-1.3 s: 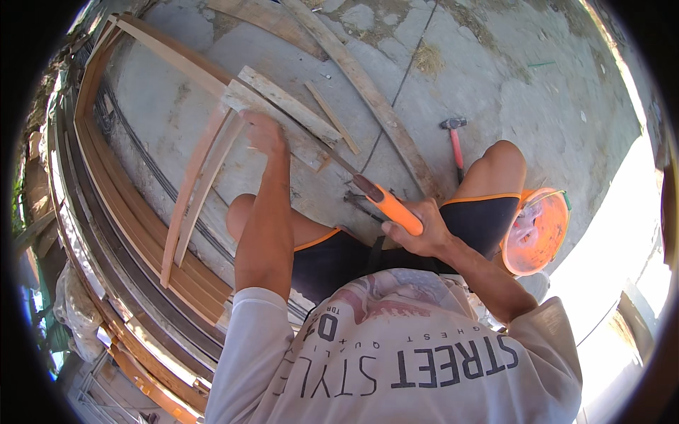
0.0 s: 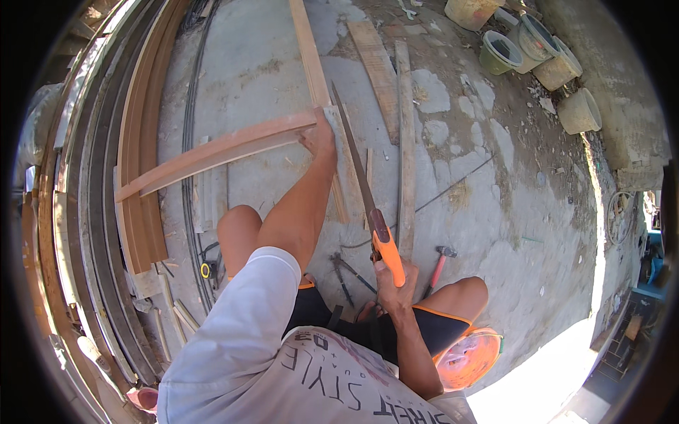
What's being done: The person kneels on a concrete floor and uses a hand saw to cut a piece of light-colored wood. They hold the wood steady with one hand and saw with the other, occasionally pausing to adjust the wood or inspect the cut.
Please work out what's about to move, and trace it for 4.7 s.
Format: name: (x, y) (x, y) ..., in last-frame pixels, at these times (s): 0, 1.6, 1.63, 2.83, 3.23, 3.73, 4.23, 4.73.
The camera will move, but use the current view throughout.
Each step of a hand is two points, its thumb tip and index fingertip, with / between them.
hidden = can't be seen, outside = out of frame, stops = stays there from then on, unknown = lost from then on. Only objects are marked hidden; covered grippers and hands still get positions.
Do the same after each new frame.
hand saw with orange handle: (370, 207) (375, 214) (376, 214) (367, 165) (365, 156) (380, 237) (382, 231) (375, 214)
left hand: (317, 107)/(306, 128) (316, 110)/(316, 133) (316, 110)/(316, 133) (320, 111)/(321, 130) (319, 111)/(305, 126) (323, 123)/(292, 121) stops
right hand: (379, 263)/(383, 270) (383, 276)/(385, 281) (383, 277)/(385, 283) (377, 218)/(375, 224) (375, 204)/(373, 203) (387, 290)/(387, 282) (389, 285)/(387, 276) (384, 276)/(380, 271)

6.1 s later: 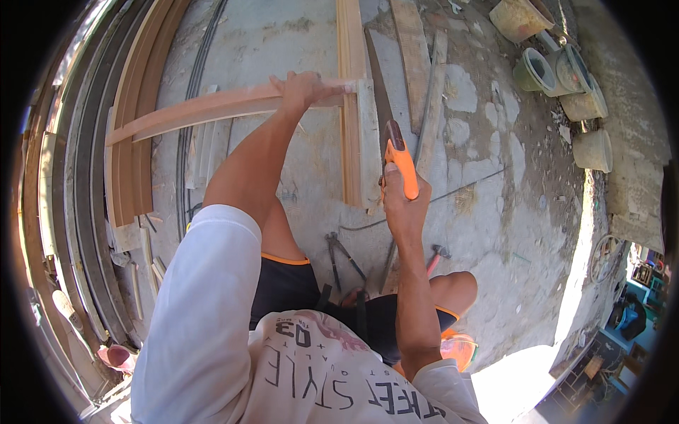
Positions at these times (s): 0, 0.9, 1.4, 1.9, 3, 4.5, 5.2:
hand saw with orange handle: (388, 125) (392, 211) (391, 217) (395, 230) (396, 235) (393, 213) (394, 224)
right hand: (390, 168)/(387, 182) (396, 271)/(388, 264) (395, 281)/(388, 269) (398, 293)/(391, 290) (403, 291)/(395, 280) (397, 275)/(389, 272) (399, 284)/(394, 273)

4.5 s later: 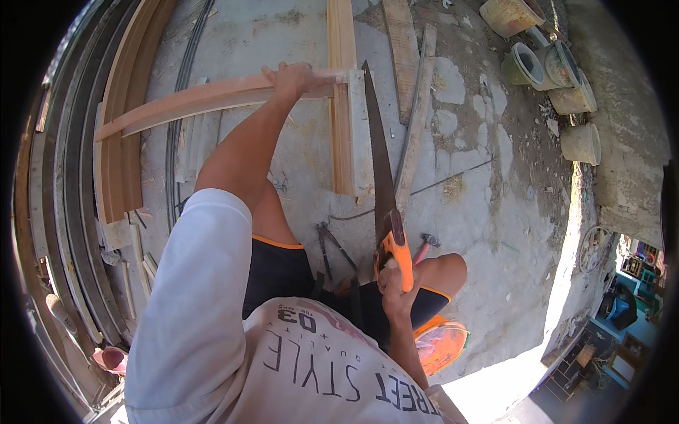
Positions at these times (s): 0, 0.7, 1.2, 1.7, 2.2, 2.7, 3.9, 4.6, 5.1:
hand saw with orange handle: (385, 201) (388, 213) (384, 230) (396, 226) (394, 221) (394, 214) (391, 210) (384, 130) (383, 162)
right hand: (390, 263)/(381, 260) (392, 271)/(387, 261) (388, 281)/(382, 271) (400, 285)/(394, 287) (396, 280)/(395, 262) (397, 283)/(390, 279) (404, 275)/(394, 270) (397, 181)/(387, 197) (389, 226)/(384, 235)

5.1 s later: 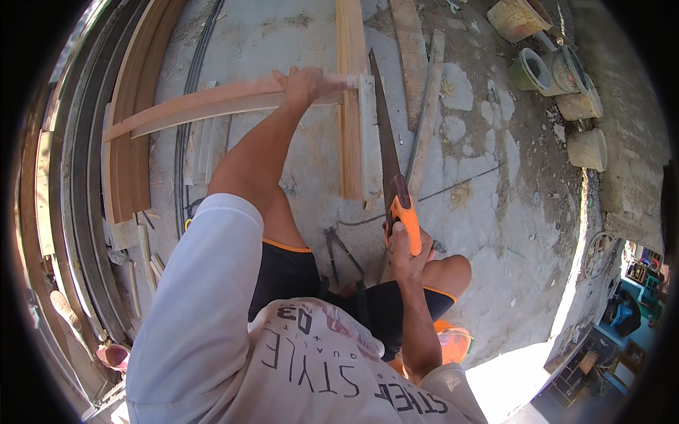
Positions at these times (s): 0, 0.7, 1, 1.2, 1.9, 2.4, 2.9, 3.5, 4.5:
hand saw with orange handle: (392, 170) (397, 164) (409, 220) (401, 156) (397, 153) (471, 196) (435, 207) (432, 212) (432, 212)
left hand: (349, 92)/(317, 90) (346, 87)/(315, 80) (346, 87)/(315, 78) (347, 88)/(317, 80) (346, 85)/(316, 83) (345, 87)/(313, 79) (331, 79)/(302, 64) (319, 66)/(316, 57) (343, 156)/(344, 148)
right hand: (397, 231)/(392, 240) (407, 229)/(406, 223) (419, 286)/(422, 277) (417, 208)/(415, 206) (411, 204)/(413, 201) (458, 249)/(459, 247) (397, 243)/(410, 238) (318, 283)/(323, 275) (377, 267)/(379, 265)

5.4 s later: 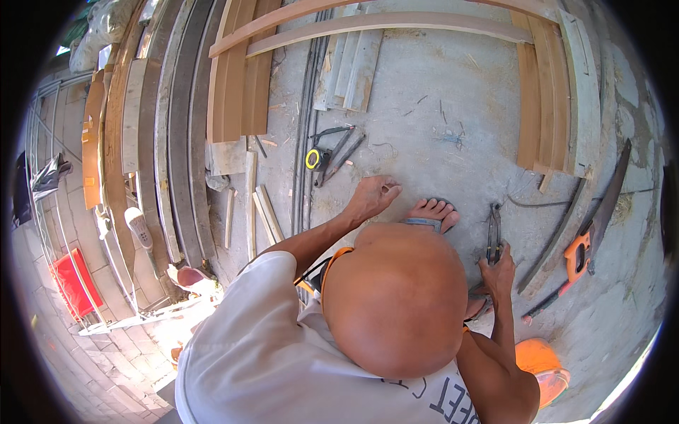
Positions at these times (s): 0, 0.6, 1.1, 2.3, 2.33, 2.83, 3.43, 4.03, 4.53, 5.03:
left hand: (399, 189)/(396, 185) (335, 163)/(326, 150) (339, 165)/(338, 153) (414, 137)/(402, 120) (411, 128)/(398, 111) (473, 89)/(462, 62) (505, 106)/(501, 79) (504, 102)/(495, 74) (496, 98)/(488, 71) (491, 63)/(486, 47)
right hand: (484, 262)/(502, 240) (498, 262)/(511, 242) (496, 262)/(513, 247) (515, 379)/(515, 378) (514, 379)/(514, 377) (511, 404)/(511, 404) (511, 371)/(516, 372) (510, 365)/(519, 367) (512, 368)/(517, 369) (524, 384)/(522, 382)

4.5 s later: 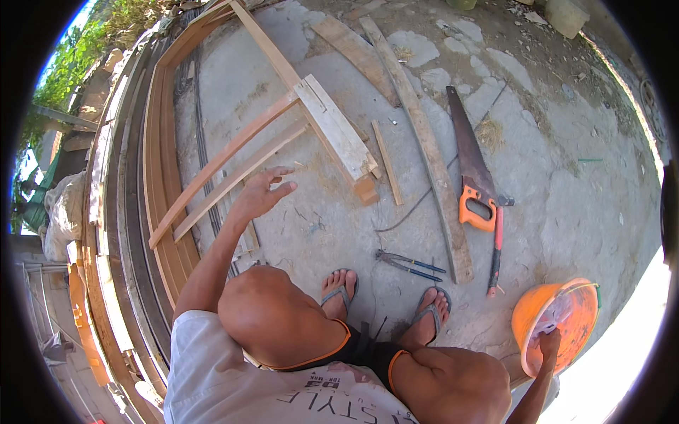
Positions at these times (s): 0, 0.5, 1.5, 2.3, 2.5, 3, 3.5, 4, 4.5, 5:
hammer with red and black handle: (498, 244) (498, 244) (498, 244) (498, 244) (498, 244) (498, 244) (501, 235) (509, 247) (503, 231) (409, 186)
small dark nail: hidden hidden hidden hidden (584, 309) (444, 236) (331, 91) (335, 93) (311, 96) (333, 102)
left hand: (295, 185)/(291, 170) (285, 165)/(285, 154) (269, 162)/(266, 151) (292, 151)/(288, 133) (363, 178)/(368, 148) (443, 251)/(454, 236) (333, 94)/(336, 89) (335, 100)/(337, 95) (317, 98)/(321, 96) (326, 109)/(334, 100)
right hand: (543, 332)/(549, 328) (562, 331)/(560, 331) (537, 327)/(538, 329) (548, 301)/(549, 299) (589, 302)/(589, 299) (446, 242)/(450, 239) (496, 260)/(506, 256) (500, 270)/(505, 272) (485, 256)/(488, 255) (420, 214)/(420, 215)

